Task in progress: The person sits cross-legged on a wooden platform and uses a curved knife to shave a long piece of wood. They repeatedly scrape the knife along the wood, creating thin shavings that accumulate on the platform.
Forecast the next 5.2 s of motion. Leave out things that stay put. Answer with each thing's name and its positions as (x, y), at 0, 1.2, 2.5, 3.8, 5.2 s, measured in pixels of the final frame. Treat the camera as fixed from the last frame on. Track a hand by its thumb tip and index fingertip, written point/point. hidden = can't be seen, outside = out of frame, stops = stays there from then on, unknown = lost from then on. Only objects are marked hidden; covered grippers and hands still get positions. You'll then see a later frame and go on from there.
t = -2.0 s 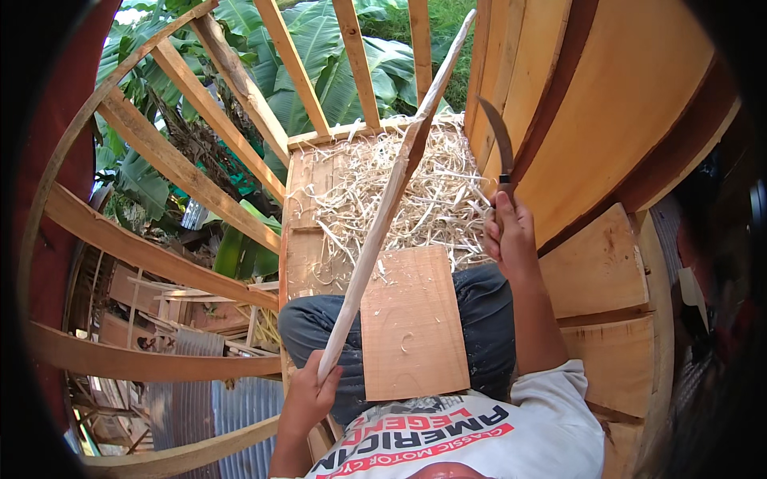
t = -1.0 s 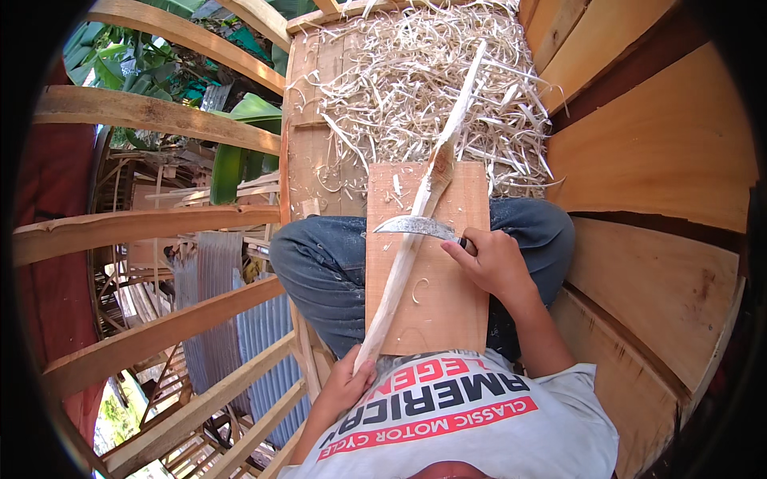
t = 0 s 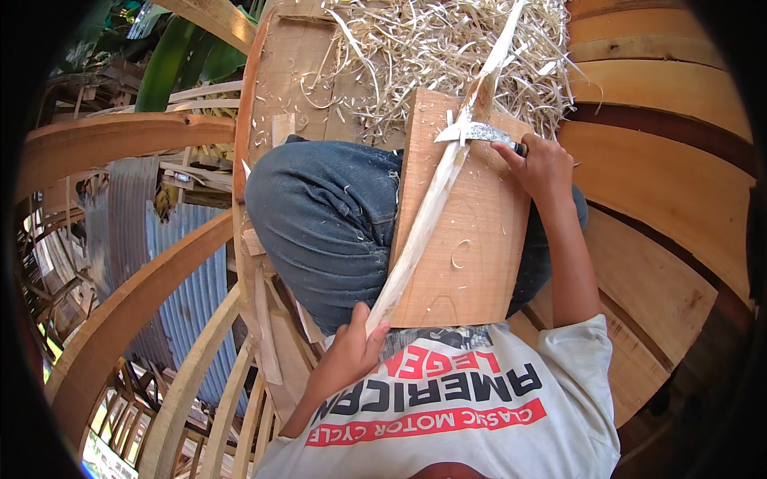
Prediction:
long pale carved wooden stick: (451, 165) (448, 178) (445, 181) (434, 187) (429, 199)
curved knife with wooden handle: (491, 134) (491, 195) (498, 181) (497, 182) (543, 181)
left hand: (385, 325)/(368, 324) (362, 335)/(353, 335) (360, 334)/(352, 336) stops
right hand: (491, 146)/(530, 158) (510, 240)/(498, 236) (513, 225)/(504, 215) (505, 231)/(494, 224) (549, 221)/(531, 219)

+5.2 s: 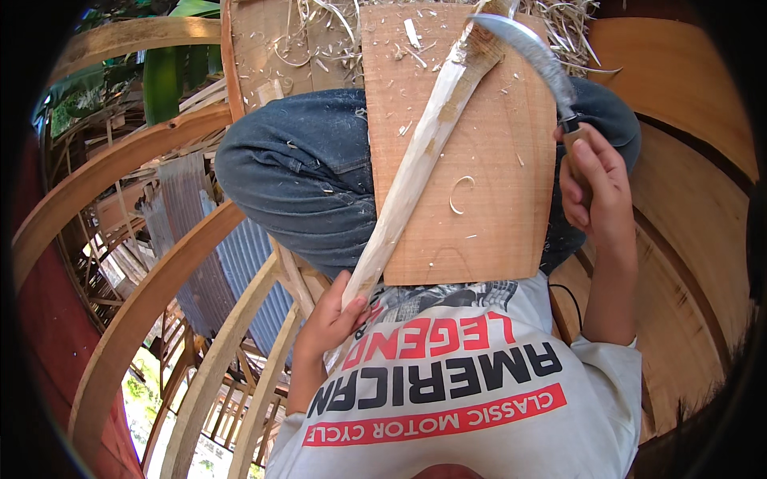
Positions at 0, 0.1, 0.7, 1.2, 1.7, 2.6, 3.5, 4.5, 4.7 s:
long pale carved wooden stick: (433, 132) (426, 139) (428, 140) (430, 147) (428, 151) (416, 154) (435, 162) (439, 165) (429, 168)
curved knife with wooden handle: (556, 84) (478, 144) (593, 70) (505, 101) (564, 78) (566, 92) (493, 146) (531, 111) (512, 93)
left hand: (364, 296)/(363, 296) (363, 295)/(362, 295) (369, 296)/(369, 293) (370, 295)/(367, 296) (370, 300)/(362, 300) (368, 301)/(357, 299) (375, 303)/(369, 292) stops
right hand: (575, 138)/(551, 139) (524, 180)/(501, 187) (587, 124)/(570, 112) (543, 145)/(531, 131) (569, 130)/(547, 122) (581, 148)/(551, 146) (511, 181)/(531, 179) (538, 135)/(578, 162) (514, 118)/(562, 138)

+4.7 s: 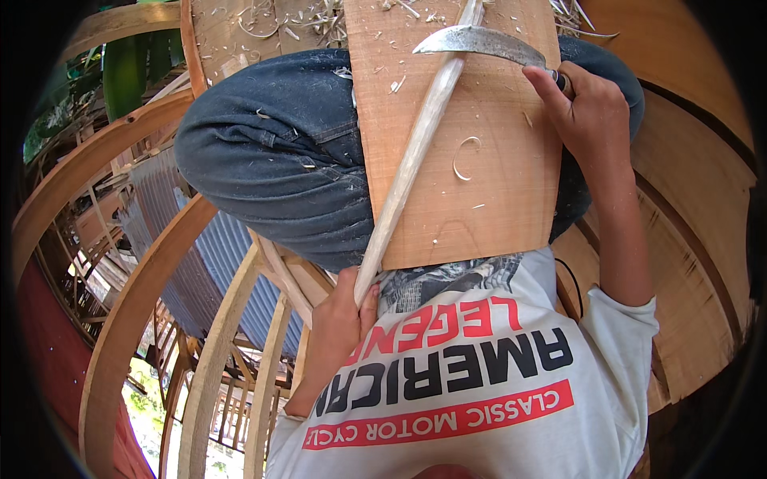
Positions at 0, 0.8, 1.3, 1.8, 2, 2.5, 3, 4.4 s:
long pale carved wooden stick: (422, 134) (418, 137) (411, 114) (382, 76) (421, 59) (434, 51) (443, 60) (463, 55)
curved knife with wooden handle: (515, 50) (499, 51) outside (476, 4) (475, 23) (498, 43) (482, 69) (497, 55)
left hand: (375, 288)/(362, 274) (375, 284)/(368, 274) (377, 274)/(375, 266) (363, 267)/(373, 262) (367, 265)/(372, 256) (366, 270)/(373, 254) (369, 272)/(372, 262) (377, 263)/(387, 244)
right hand: (520, 76)/(568, 100) (507, 75)/(559, 101) (500, 6)/(549, 17) (506, 55)/(528, 70) (532, 91)/(507, 90) (541, 111)/(517, 120) (535, 122)/(511, 133) (553, 108)/(535, 118)

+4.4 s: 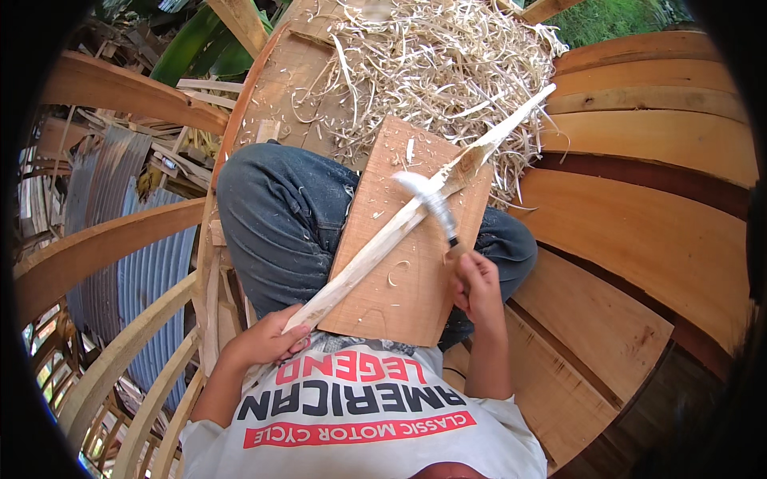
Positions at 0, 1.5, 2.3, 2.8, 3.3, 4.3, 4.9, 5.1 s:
long pale carved wooden stick: (419, 206) (424, 196) (384, 46) (403, 57) (427, 67) (443, 154) (427, 159) (427, 156)
curved knife with wooden handle: (441, 213) (473, 229) (456, 219) (473, 204) (479, 210) (443, 224) (449, 199) (450, 194)
left hand: (308, 327)/(317, 318) (302, 325)/(297, 315) (291, 255)/(283, 257) (283, 242)/(274, 237) (307, 254)/(296, 248) (336, 280)/(320, 275) stops
right hand: (464, 255)/(450, 260) (455, 275)/(456, 280) (450, 250)/(451, 252) (459, 228)/(454, 229) (459, 225)/(452, 235) (440, 239)/(461, 260) (443, 211)/(481, 232) (445, 205)/(484, 227)

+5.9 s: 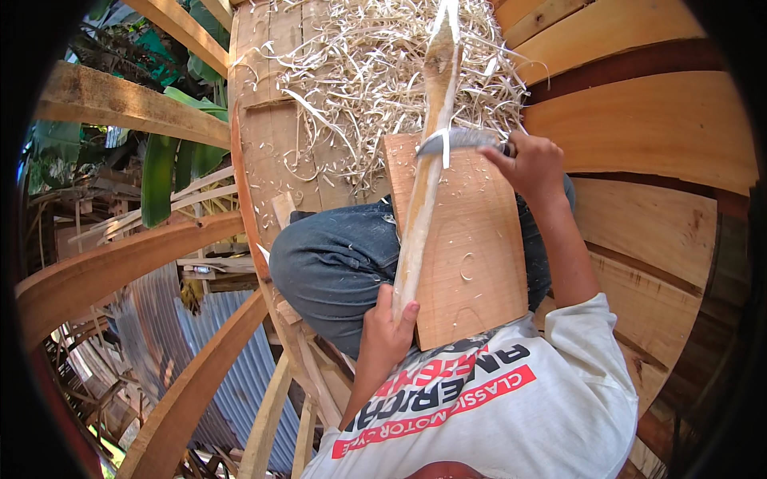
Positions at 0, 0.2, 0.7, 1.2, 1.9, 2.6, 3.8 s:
long pale carved wooden stick: (429, 165) (473, 162) (442, 174) (436, 166) (428, 165) (405, 168) (456, 189)
curved knife with wooden handle: (477, 139) (550, 68) (481, 166) (480, 126) (471, 175) (456, 103) (449, 167)
left hand: (417, 299)/(400, 301) (427, 307)/(409, 306) (420, 300)/(405, 302) (421, 297)/(405, 299) (421, 307)/(406, 295) (415, 305)/(404, 295) (424, 332)/(386, 297)
right hand: (477, 152)/(520, 157) (549, 79)/(571, 117) (479, 179)/(517, 185) (479, 136)/(521, 138) (470, 189)/(505, 193) (449, 118)/(492, 117) (473, 198)/(476, 151)

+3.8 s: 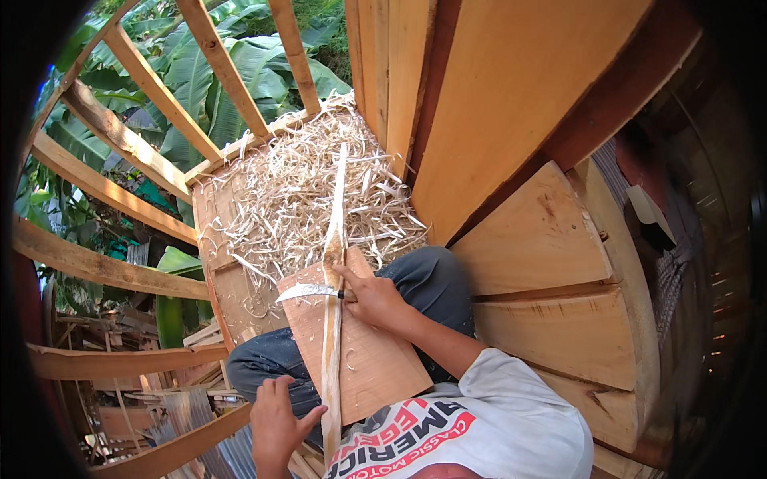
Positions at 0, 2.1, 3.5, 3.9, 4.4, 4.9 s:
long pale carved wooden stick: (333, 302) (331, 316) (337, 320) (353, 288) (338, 289) (342, 296)
curved knife with wooden handle: (321, 289) (314, 305) (329, 284) (346, 269) (332, 277) (339, 270)
left hand: (322, 410)/(288, 386) (378, 219)/(358, 169) unknown
right hand: (351, 304)/(340, 268) (343, 318)/(332, 297) (360, 297)/(349, 281) (371, 284)/(363, 270) (359, 294)/(345, 281) (363, 289)/(352, 277)

